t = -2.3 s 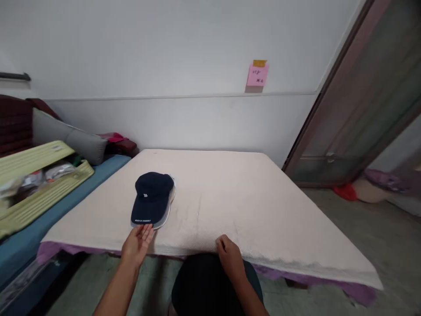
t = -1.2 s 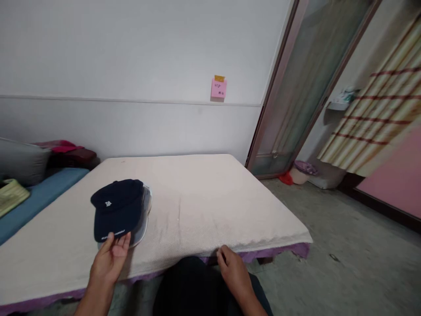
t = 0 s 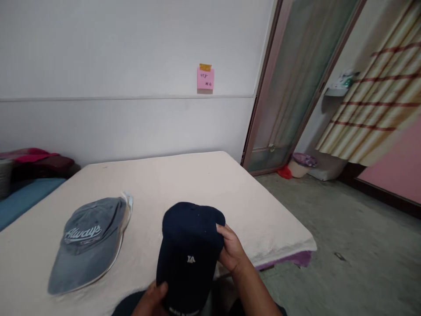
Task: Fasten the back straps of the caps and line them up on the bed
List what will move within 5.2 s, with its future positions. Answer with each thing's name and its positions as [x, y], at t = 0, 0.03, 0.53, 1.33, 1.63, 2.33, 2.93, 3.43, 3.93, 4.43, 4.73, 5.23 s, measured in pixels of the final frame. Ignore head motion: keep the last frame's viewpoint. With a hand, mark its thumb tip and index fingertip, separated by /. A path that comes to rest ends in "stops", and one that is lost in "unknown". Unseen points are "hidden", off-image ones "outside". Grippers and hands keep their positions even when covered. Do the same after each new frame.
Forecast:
navy baseball cap: [189, 252] [188, 249] [180, 233] [183, 249] [184, 248] [186, 250] [189, 246] [190, 242] [190, 245] stops
left hand: [165, 279]/[177, 270] [162, 268]/[176, 262] [159, 216]/[162, 210] [176, 226]/[176, 224] [174, 222]/[174, 219] [173, 217]/[176, 217] [182, 215]/[184, 215] [183, 212]/[187, 214] [184, 215]/[186, 217] [184, 217]/[184, 219] [185, 218]/[184, 220] [186, 219]/[186, 223]
right hand: [213, 224]/[209, 216] [211, 221]/[208, 214] [196, 221]/[191, 213] [201, 216]/[199, 212] [205, 213]/[205, 209] [212, 199]/[211, 199] [196, 213]/[194, 217] [198, 217]/[198, 223] [195, 217]/[194, 223] [193, 221]/[194, 225] stops

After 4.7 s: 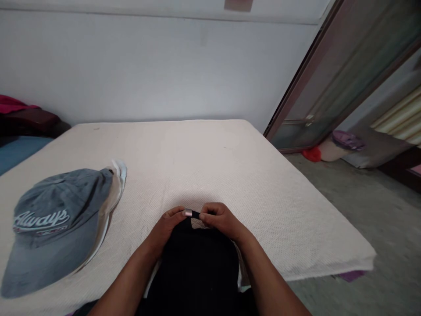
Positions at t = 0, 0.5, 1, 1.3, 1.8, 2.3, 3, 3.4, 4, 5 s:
navy baseball cap: [196, 266] [197, 267] [199, 268] [198, 269] [199, 270] [199, 271] stops
left hand: [189, 212]/[188, 213] [192, 214]/[191, 219] [193, 220]/[195, 219] [192, 218]/[197, 218] [193, 219]/[199, 220] [194, 221]/[195, 224] [194, 220]/[194, 226] [194, 220]/[196, 226] [195, 224]/[196, 224] [199, 225]/[202, 225]
right hand: [199, 216]/[206, 222] [199, 215]/[202, 221] [198, 215]/[197, 219] [205, 219]/[199, 213] [206, 215]/[200, 213] [203, 219]/[201, 214] [203, 221]/[200, 216] [202, 223]/[200, 217] [203, 221]/[202, 215] [203, 217]/[198, 217]

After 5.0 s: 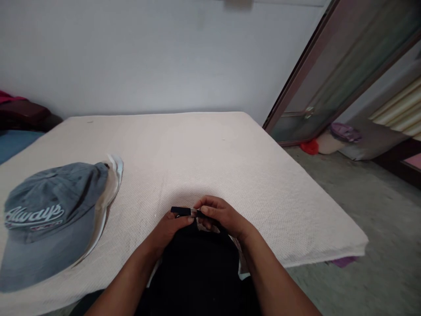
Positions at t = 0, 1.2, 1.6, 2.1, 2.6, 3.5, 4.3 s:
navy baseball cap: [197, 265] [198, 273] [198, 275] [198, 270] [201, 266] [203, 266] [205, 270]
left hand: [197, 217]/[200, 217] [198, 218]/[198, 226] [198, 223]/[198, 230] [189, 212]/[195, 219] [180, 213]/[187, 213] [191, 214]/[188, 217] [191, 215]/[190, 212]
right hand: [201, 210]/[197, 210] [196, 217]/[197, 215] [198, 219]/[197, 216] [203, 214]/[199, 214] [209, 212]/[207, 206] [197, 212]/[200, 217] [200, 207]/[205, 217]

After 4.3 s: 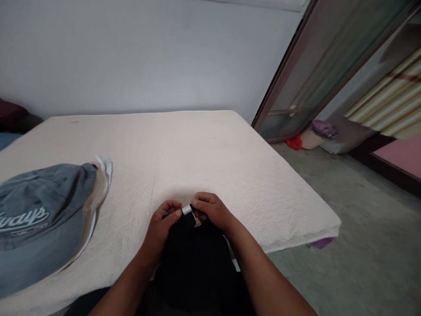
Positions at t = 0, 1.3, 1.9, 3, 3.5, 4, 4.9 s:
navy baseball cap: [197, 261] [177, 206] [170, 200] [247, 135] [251, 146] stops
left hand: [182, 209]/[182, 207] [154, 187]/[162, 180] [145, 188]/[148, 176] [170, 188]/[176, 184] [167, 194]/[170, 191] [133, 202]/[129, 202] [128, 211]/[124, 215]
right hand: [191, 201]/[196, 210] [218, 188]/[210, 191] [211, 207]/[204, 202] [271, 147]/[268, 146] [272, 160]/[271, 163] [244, 177]/[244, 176] [96, 196]/[100, 198]

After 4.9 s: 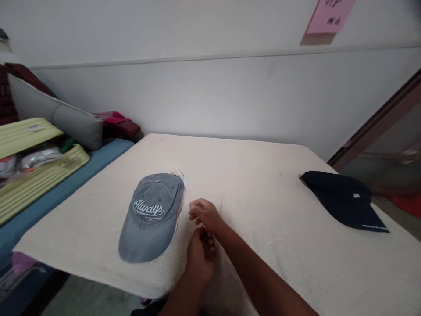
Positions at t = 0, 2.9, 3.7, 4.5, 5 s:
gray "Always" baseball cap: [151, 215] [283, 305] [287, 303] [289, 311] [287, 311]
left hand: [207, 228]/[206, 231] [275, 255]/[280, 255] [280, 243]/[278, 240] [287, 251]/[283, 251] [277, 245]/[274, 242]
right hand: [191, 207]/[191, 209] [333, 276]/[303, 259] [304, 239]/[289, 246] [292, 249]/[288, 251] [294, 250]/[288, 257]

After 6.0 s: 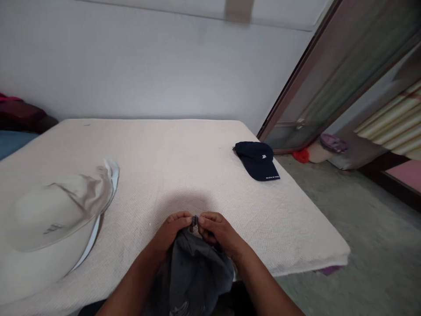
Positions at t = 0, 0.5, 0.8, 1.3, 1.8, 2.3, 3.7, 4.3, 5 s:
left hand: [194, 218]/[194, 223] [196, 220]/[193, 227] [197, 221]/[196, 227] [197, 225]/[195, 228] [195, 228]/[195, 229] [199, 226]/[195, 228] [201, 227]/[198, 227] [201, 228]/[198, 228] [196, 229]/[194, 231]
right hand: [199, 217]/[202, 231] [200, 221]/[202, 230] [198, 221]/[194, 218] [200, 223]/[201, 224] [206, 212]/[209, 213] [202, 218]/[201, 219] [203, 224]/[207, 228] [203, 224]/[206, 228] [201, 236]/[195, 228]

